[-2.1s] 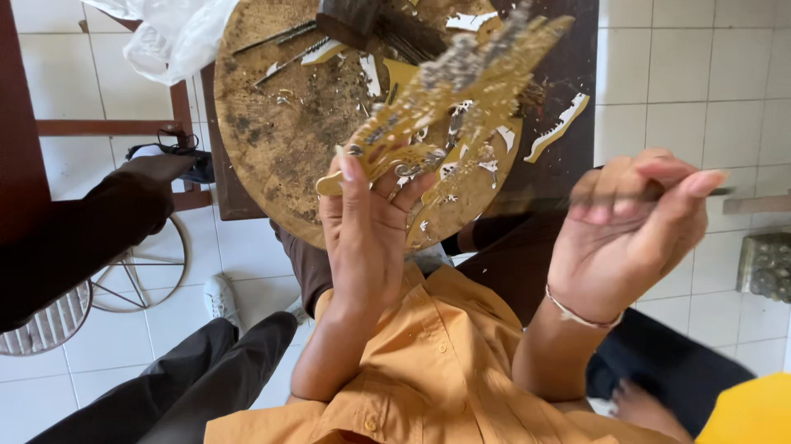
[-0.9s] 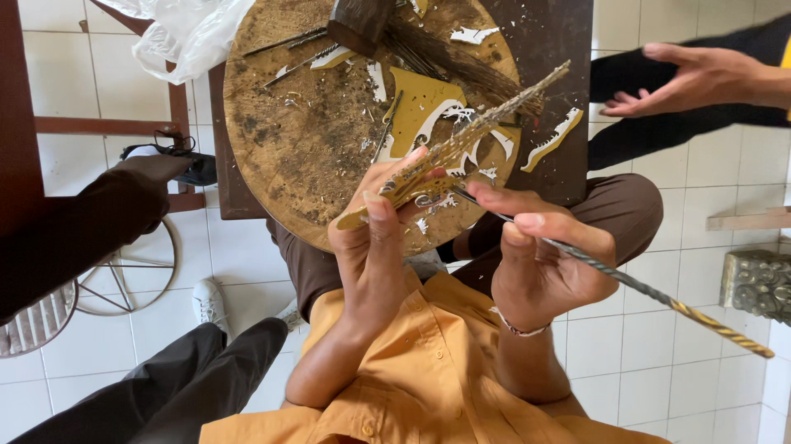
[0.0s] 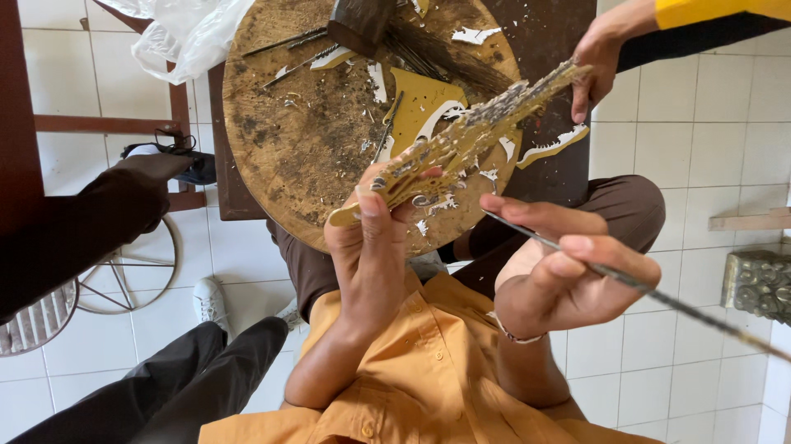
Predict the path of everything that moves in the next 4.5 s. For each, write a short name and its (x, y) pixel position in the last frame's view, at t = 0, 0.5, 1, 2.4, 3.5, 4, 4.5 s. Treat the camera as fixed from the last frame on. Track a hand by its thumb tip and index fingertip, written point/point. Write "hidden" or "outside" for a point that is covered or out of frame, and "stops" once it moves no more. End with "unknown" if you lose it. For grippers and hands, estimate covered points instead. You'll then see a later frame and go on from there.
thin metal chisel with gold twisted end: (637, 285) (647, 190) (573, 198) (586, 196) (571, 334) (545, 285) (540, 216)
left hand: (371, 197)/(411, 173) (369, 201)/(405, 165) (429, 212)/(436, 174) (427, 214)/(430, 183) (429, 224)/(442, 201) (443, 225)/(455, 199) (431, 216)/(437, 195)
right hand: (573, 257)/(584, 241) (551, 199)/(542, 207) (481, 209)/(468, 186) (502, 200)/(471, 207) (537, 296)/(518, 257) (633, 422)/(571, 342) (477, 231)/(472, 208)

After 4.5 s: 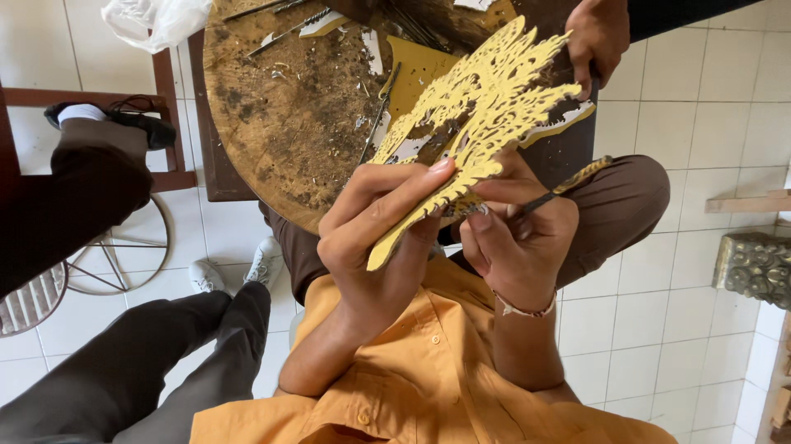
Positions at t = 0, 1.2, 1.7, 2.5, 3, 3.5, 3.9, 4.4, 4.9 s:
gold filigree carved leather ornament: (476, 123) (464, 132) (442, 156) (429, 163) (431, 163) (421, 138) (367, 132) (316, 108) (340, 118)
thin metal chisel with gold twisted end: (550, 196) (618, 173) (576, 146) (544, 140) (545, 141) (530, 149) (459, 188) (480, 189) (470, 198)
left hand: (433, 196)/(440, 173) (441, 183)/(437, 146) (391, 162)/(369, 126) (355, 150)/(348, 109) (376, 165)/(343, 106) (286, 113)/(288, 88) (375, 199)/(366, 174) (285, 158)/(282, 141) (345, 167)/(315, 124)
right hand: (481, 212)/(476, 187) (522, 160)/(563, 140) (536, 166)/(522, 167) (510, 158)/(503, 168) (510, 156)/(504, 165) (502, 164)/(496, 166) (420, 199)/(437, 194) (501, 167)/(462, 189) (444, 199)/(436, 197)

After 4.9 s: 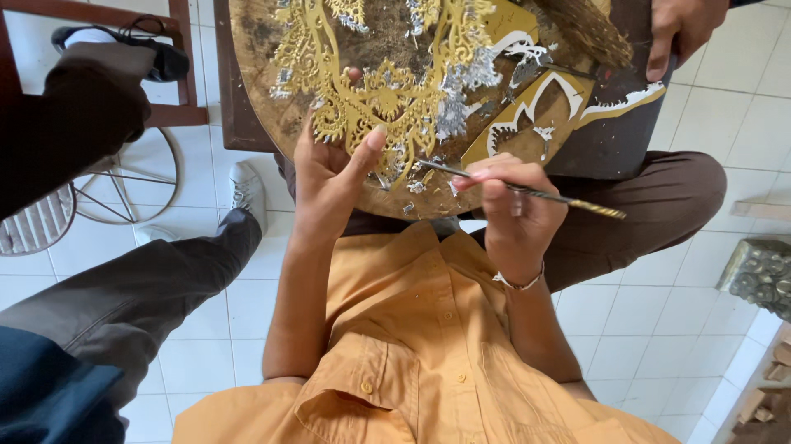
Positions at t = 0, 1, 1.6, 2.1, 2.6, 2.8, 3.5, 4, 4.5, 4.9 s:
gold filigree carved leather ornament: (381, 74) (373, 79) (370, 79) (370, 78) (367, 79) (369, 80) (368, 81) (364, 82) (351, 90) (349, 90)
thin metal chisel with gold twisted end: (522, 189) (505, 168) (511, 167) (501, 164) (493, 164) (507, 159) (497, 161) (488, 148) (512, 146) (507, 133)
left hand: (380, 132)/(351, 77) (381, 149)/(340, 82) (387, 153)/(345, 81) (385, 151)/(341, 78) (388, 152)/(341, 79) (387, 151)/(341, 77) (387, 151)/(340, 79) (393, 155)/(343, 78) (394, 161)/(334, 83) (393, 157)/(332, 81)
right hand: (493, 187)/(481, 181) (481, 163)/(466, 157) (487, 161)/(473, 156) (479, 161)/(464, 153) (480, 164)/(462, 155) (492, 155)/(474, 151) (477, 158)/(461, 151) (471, 147)/(452, 144) (493, 142)/(475, 145) (489, 128)/(471, 135)

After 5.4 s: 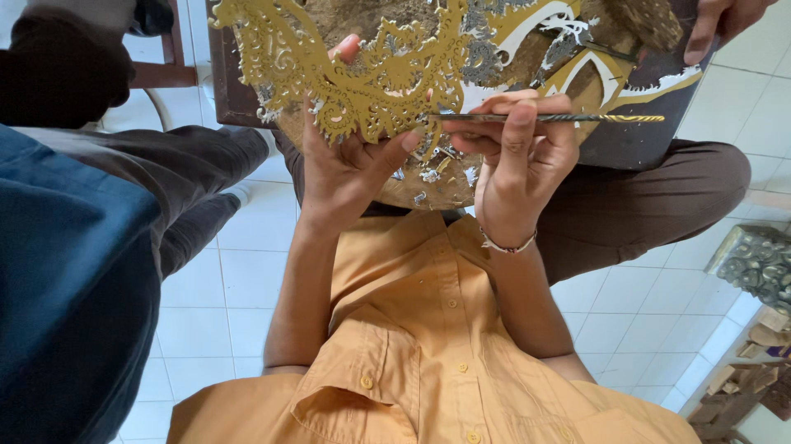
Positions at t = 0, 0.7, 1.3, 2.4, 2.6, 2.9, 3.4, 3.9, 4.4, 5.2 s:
gold filigree carved leather ornament: (367, 59) (368, 60) (359, 57) (357, 41) (357, 47) (358, 49) (367, 63) (377, 81) (396, 84) (379, 84)
thin metal chisel with gold twisted end: (544, 117) (534, 106) (567, 149) (565, 118) (514, 142) (531, 132) (487, 136) (458, 131) (461, 122) (498, 119)
left hand: (411, 140)/(344, 52) (416, 138)/(352, 46) (403, 132)/(340, 54) (380, 135)/(321, 34) (379, 129)/(326, 40) (396, 136)/(327, 43) (410, 142)/(349, 57) (411, 143)/(384, 88) (414, 138)/(402, 90) (413, 141)/(392, 78)
right hand: (525, 107)/(503, 115) (502, 103)/(489, 110) (525, 141)/(515, 140) (554, 123)/(501, 143) (462, 133)/(473, 110) (486, 123)/(485, 106) (450, 121)/(459, 107) (448, 110)/(450, 102) (454, 103)/(448, 99) (457, 100)/(456, 108)

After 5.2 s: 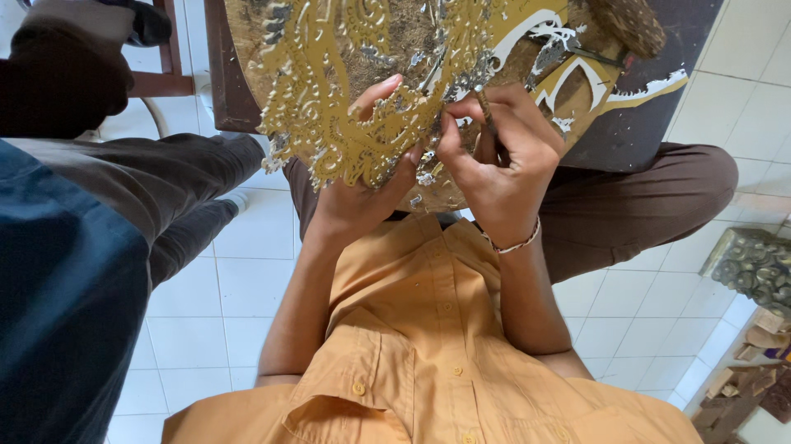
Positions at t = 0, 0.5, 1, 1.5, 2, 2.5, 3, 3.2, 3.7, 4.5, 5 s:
gold filigree carved leather ornament: (377, 92) (358, 83) (372, 93) (365, 87) (356, 81) (349, 85) (367, 109) (350, 100) (308, 90) (331, 85) (351, 80)
thin metal chisel with gold twisted end: (492, 126) (501, 123) (460, 125) (477, 140) (475, 143) (476, 148) (472, 128) (483, 128) (494, 140) (441, 127) (443, 153)
left hand: (410, 147)/(389, 87) (408, 136)/(376, 70) (410, 144)/(390, 88) (405, 141)/(392, 91) (412, 123)/(401, 99) (403, 129)/(391, 110) (409, 137)/(402, 117) (406, 136)/(388, 128) (389, 114)/(384, 99) (396, 119)/(390, 110) (406, 118)/(397, 104)
right hand: (453, 107)/(451, 116) (452, 117)/(452, 119) (451, 112)/(448, 104) (456, 116)/(453, 117) (448, 123)/(448, 114) (432, 117)/(441, 109) (446, 115)/(442, 108) (447, 111)/(441, 115) (443, 123)/(443, 126) (429, 104)/(434, 96) (446, 120)/(441, 109)

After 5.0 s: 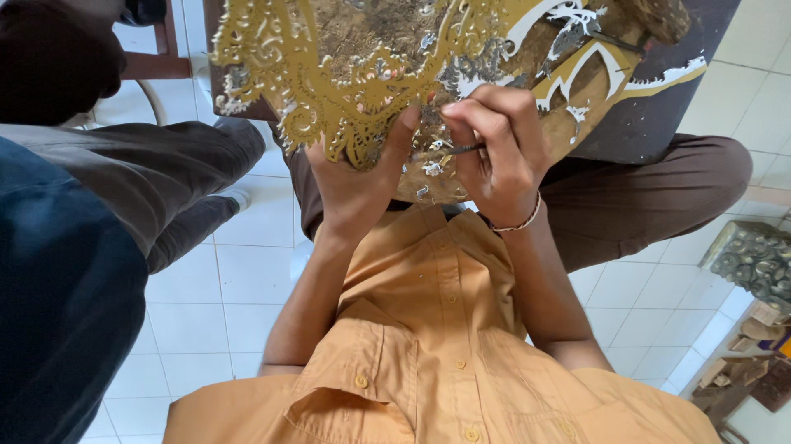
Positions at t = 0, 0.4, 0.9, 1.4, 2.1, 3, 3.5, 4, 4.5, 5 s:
gold filigree carved leather ornament: (356, 72) (354, 68) (366, 70) (398, 80) stops
thin metal chisel with gold twisted end: (452, 150) (452, 154) (460, 162) (469, 158) (465, 160) (460, 138) (461, 149) (460, 134) (448, 134) (558, 141)
left hand: (414, 113)/(404, 98) (424, 98)/(409, 102) (426, 107)/(413, 105) (410, 273)/(426, 261) (434, 142)/(469, 116) (446, 143)/(468, 113) (445, 142)/(468, 113) (444, 143)/(458, 111) (446, 144)/(455, 113) (445, 143)/(464, 119)
right hand: (456, 116)/(451, 104) (449, 116)/(448, 113) (456, 125)/(457, 123) (481, 134)/(476, 134) (506, 147)/(476, 138) (464, 141)/(476, 123) (475, 148)/(479, 142) (463, 135)/(472, 123) (468, 136)/(467, 131) (521, 123)/(538, 101)

